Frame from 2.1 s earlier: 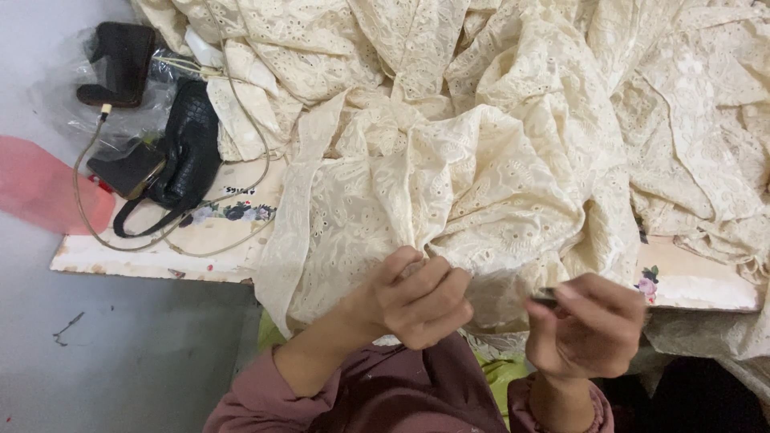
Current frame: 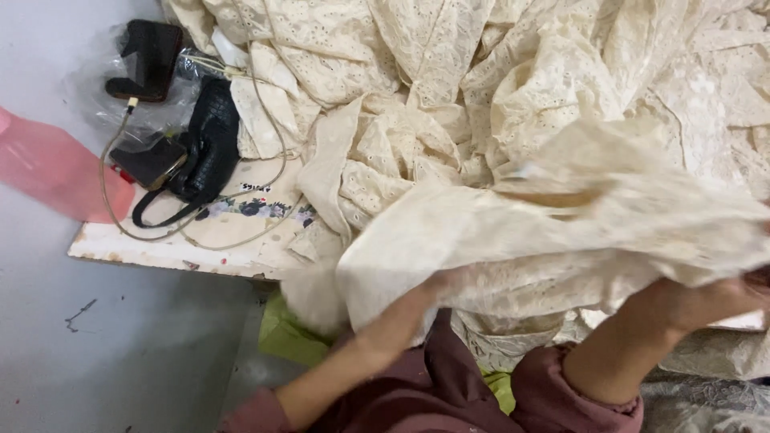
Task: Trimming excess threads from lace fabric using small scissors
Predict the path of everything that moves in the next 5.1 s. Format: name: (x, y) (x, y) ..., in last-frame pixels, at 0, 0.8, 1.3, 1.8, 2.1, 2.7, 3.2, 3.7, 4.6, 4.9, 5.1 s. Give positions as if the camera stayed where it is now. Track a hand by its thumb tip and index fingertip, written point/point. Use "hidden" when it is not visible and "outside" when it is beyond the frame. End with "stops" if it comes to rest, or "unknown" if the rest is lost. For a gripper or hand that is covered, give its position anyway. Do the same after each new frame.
cream lace garment: (517, 235) (460, 249) (483, 243) (482, 245) (491, 254) (503, 256) (518, 239) (505, 236) (483, 253) (477, 254) (485, 251)
small black thread snips: hidden (604, 335) (611, 299) (740, 379) (629, 343) outside (739, 276) (671, 256) (736, 224) (641, 237) (566, 247)
left hand: (408, 309)/(478, 267) (451, 227)/(421, 180) (475, 250)/(479, 257) (384, 250)/(391, 277) (407, 260)/(401, 272) (346, 239)/(361, 259) (368, 201)/(372, 194) (443, 254)/(416, 263) (347, 239)/(351, 264) (448, 264)/(424, 273) (425, 225)/(424, 239)
right hand: (731, 251)/(748, 246) (602, 344)/(560, 312) (565, 264)/(557, 270) (717, 322)/(679, 342) (601, 333)/(647, 303) outside outside (620, 250)/(611, 257) (750, 198)/(730, 181) (471, 278)/(505, 257) (545, 217)/(526, 227)

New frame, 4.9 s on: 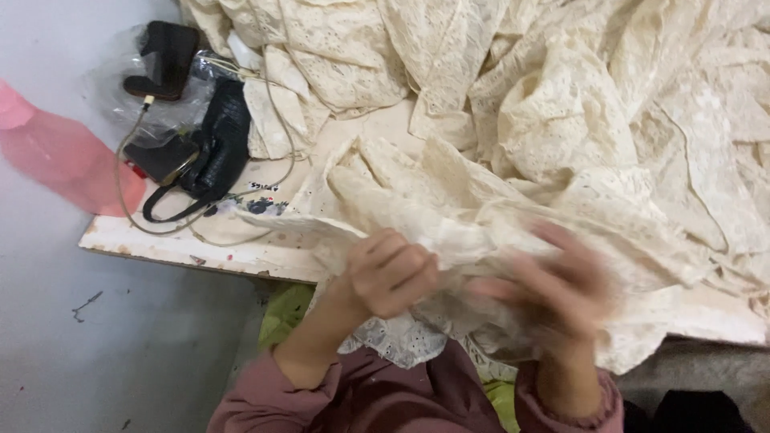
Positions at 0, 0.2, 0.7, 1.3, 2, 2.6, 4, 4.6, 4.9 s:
cream lace garment: (481, 253) (488, 252) (502, 240) (501, 236) (498, 237) (495, 235) (488, 242) (488, 247) (493, 254)
small black thread snips: (643, 242) (568, 250) (642, 208) (600, 247) (559, 256) (518, 257) (571, 276) (651, 271) (622, 264)
left hand: (452, 261)/(428, 271) (430, 224)/(428, 239) (423, 229)/(420, 234) (483, 249)/(482, 242) (485, 264)/(491, 256) (490, 269)/(490, 244) (498, 289)/(500, 261) (455, 258)/(455, 266) (485, 276)/(440, 215)
right hand: (474, 278)/(508, 257) (548, 220)/(529, 229) (623, 184)/(613, 189) (537, 232)/(548, 211) (515, 232)/(514, 239) (522, 261)/(539, 253) (549, 288)/(554, 268) (618, 243)/(607, 244) (587, 245)/(586, 241)

